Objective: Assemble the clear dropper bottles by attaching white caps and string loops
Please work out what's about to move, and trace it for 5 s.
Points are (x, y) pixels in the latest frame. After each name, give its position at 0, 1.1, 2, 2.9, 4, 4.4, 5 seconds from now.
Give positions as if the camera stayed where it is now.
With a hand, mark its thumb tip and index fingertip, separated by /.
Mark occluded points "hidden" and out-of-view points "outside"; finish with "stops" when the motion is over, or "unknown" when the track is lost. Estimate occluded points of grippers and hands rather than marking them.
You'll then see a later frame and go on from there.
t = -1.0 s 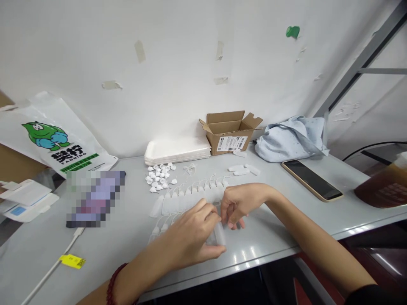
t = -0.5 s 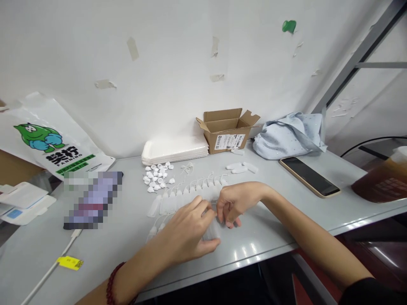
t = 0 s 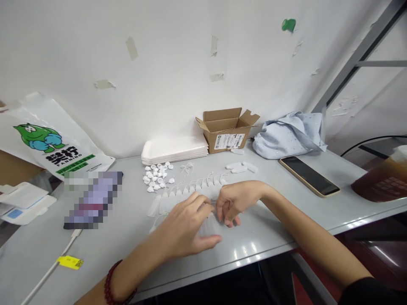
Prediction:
clear dropper bottle: hidden (233, 166) (229, 164) (206, 170) (201, 177) (200, 179) (202, 186)
thin white string loop: hidden hidden (177, 165) (191, 177) (192, 168) (191, 161) (206, 164)
left hand: (215, 233)/(213, 218) (175, 179)/(181, 176) (174, 172)/(181, 169) (187, 174)/(197, 180) (197, 187)/(198, 170) (199, 190)/(197, 169) (202, 194)/(204, 174)
right hand: (227, 223)/(224, 225) (238, 167)/(234, 164) (237, 164)/(229, 163) (212, 172)/(201, 167) (203, 183)/(194, 174) (201, 180)/(194, 174) (199, 183)/(195, 183)

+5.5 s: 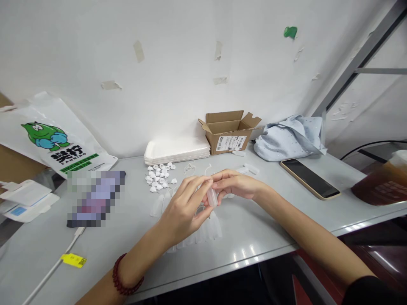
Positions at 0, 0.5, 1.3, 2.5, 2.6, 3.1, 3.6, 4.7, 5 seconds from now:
clear dropper bottle: (211, 197) (226, 226) (223, 226) stops
clear dropper bottle: (241, 171) (241, 171) (241, 171) (239, 171) (239, 172) (238, 170) (236, 169) (204, 185) (204, 183)
thin white string loop: (208, 169) hidden hidden (218, 205) (218, 205) (218, 205) (218, 205) hidden hidden
thin white string loop: hidden hidden hidden hidden hidden (191, 175) (180, 163) (197, 180) (198, 175)
left hand: (210, 204)/(218, 183) (225, 238)/(230, 215) (226, 238)/(228, 220) (177, 176)/(187, 174) (180, 175)/(189, 173) (194, 177)/(192, 173) (179, 169)/(181, 162) (190, 187)/(204, 184) (193, 189)/(208, 182)
right hand: (211, 187)/(205, 195) (230, 219)/(240, 221) (228, 221)/(234, 223) (245, 171)/(245, 165) (245, 171)/(244, 166) (243, 173)/(240, 169) (243, 171)/(235, 169) (207, 195)/(197, 182) (207, 189)/(201, 179)

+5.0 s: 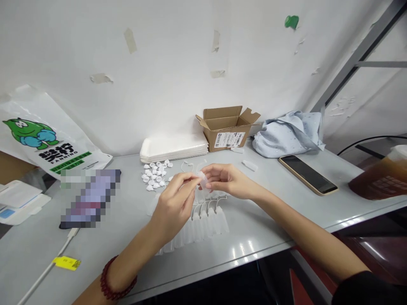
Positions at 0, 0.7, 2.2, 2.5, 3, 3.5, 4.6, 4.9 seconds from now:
clear dropper bottle: (203, 180) (206, 187) (231, 223) stops
clear dropper bottle: (250, 165) (250, 165) (250, 165) (250, 165) (247, 165) (245, 164) (204, 174) (202, 175)
thin white string loop: (196, 172) (204, 163) hidden hidden (224, 201) (224, 201) hidden hidden
thin white string loop: hidden hidden hidden hidden hidden (187, 164) (188, 173) (189, 172)
left hand: (192, 187)/(207, 180) (206, 198)/(211, 181) (236, 235)/(231, 219) (235, 232)/(231, 217) (196, 187)/(199, 185) (187, 167)/(190, 168) (197, 174)/(196, 174) (197, 174)/(196, 172)
right hand: (206, 187)/(199, 177) (209, 188)/(203, 182) (241, 217)/(243, 222) (241, 216)/(242, 221) (245, 165)/(247, 167) (247, 169)/(247, 166) (207, 179)/(203, 174) (205, 181)/(201, 175)

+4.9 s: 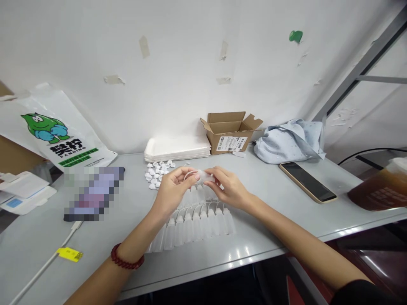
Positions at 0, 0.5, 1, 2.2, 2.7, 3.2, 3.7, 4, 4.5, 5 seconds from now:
clear dropper bottle: (203, 176) (204, 177) (205, 175) (234, 214) (241, 224) (239, 221) stops
clear dropper bottle: (240, 154) (240, 154) (240, 154) (240, 154) (240, 154) (240, 154) (239, 153) (236, 154) (214, 168) (203, 177)
thin white string loop: (190, 173) (194, 175) (196, 159) hidden hidden hidden (226, 202) (226, 202) hidden hidden
thin white string loop: hidden hidden hidden (191, 164) (191, 164) (191, 164) (188, 161) (187, 167) (195, 173) (194, 176)
left hand: (199, 175)/(198, 173) (200, 174)/(200, 173) (200, 179)/(201, 174) (236, 226)/(241, 205) (244, 236)/(246, 217) (243, 230)/(239, 212) (186, 165)/(190, 163) (184, 167)/(188, 165) (191, 174)/(194, 175) (192, 176)/(194, 180)
right hand: (207, 182)/(203, 176) (207, 184)/(203, 174) (208, 179)/(200, 171) (238, 204)/(241, 214) (245, 211)/(248, 214) (241, 209)/(245, 212) (243, 155)/(238, 149) (240, 159)/(232, 154) (216, 171)/(206, 165) (208, 181)/(200, 175)

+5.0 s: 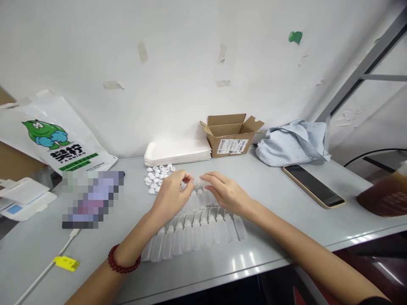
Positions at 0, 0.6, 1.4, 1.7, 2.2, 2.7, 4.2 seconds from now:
clear dropper bottle: (203, 181) (203, 182) (203, 183) (211, 176) (209, 180) (204, 183) (206, 185)
small white cap: hidden hidden hidden hidden (174, 182) (196, 182) (201, 185)
thin white string loop: (193, 180) (194, 179) (193, 180) (198, 170) (196, 174) (190, 181) (192, 185)
left hand: (191, 181)/(193, 184) (200, 180)/(200, 182) (198, 186)/(198, 181) (164, 181)/(166, 184) (177, 182)/(176, 185) (200, 184)/(200, 183) (203, 186)/(205, 186)
right hand: (208, 185)/(199, 179) (207, 187)/(199, 176) (207, 187)/(201, 180) (211, 180)/(207, 172) (208, 184)/(205, 176) (206, 188)/(202, 180) (211, 184)/(199, 183)

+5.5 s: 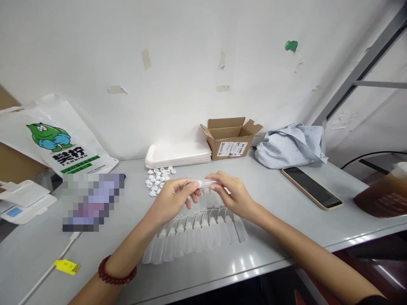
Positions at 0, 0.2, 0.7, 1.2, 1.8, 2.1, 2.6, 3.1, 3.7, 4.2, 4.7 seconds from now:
clear dropper bottle: (208, 182) (208, 183) (208, 186) (225, 167) (222, 166) (223, 164) (225, 163) (226, 159) stops
clear dropper bottle: hidden hidden hidden (228, 196) (228, 196) (228, 196) (228, 196) (228, 196) (230, 193) (217, 176) (205, 194)
small white cap: (198, 184) (198, 183) (200, 187) (210, 173) (216, 165) (216, 165) (219, 163) stops
small white cap: hidden hidden hidden hidden hidden hidden (159, 180) (167, 174) (176, 176) (191, 179) (198, 181)
thin white string loop: (190, 188) (190, 189) (190, 192) (202, 176) (210, 166) (209, 166) hidden hidden hidden hidden hidden
left hand: (201, 183)/(201, 194) (201, 180)/(202, 198) (202, 190)/(202, 198) (167, 183)/(170, 182) (164, 188)/(167, 188) (164, 185)/(166, 187) (161, 181)/(163, 181) (171, 175)/(169, 169) (180, 178)/(180, 173) (192, 178)/(194, 176) (198, 180)/(198, 180)
right hand: (212, 185)/(206, 182) (211, 188)/(204, 181) (211, 182)/(207, 189) (222, 167)/(217, 165) (225, 167)/(221, 162) (228, 166)/(222, 162) (223, 171)/(218, 169) (233, 168)/(228, 169) (231, 192)/(241, 190) (216, 181)/(220, 185) (203, 193)/(203, 200)

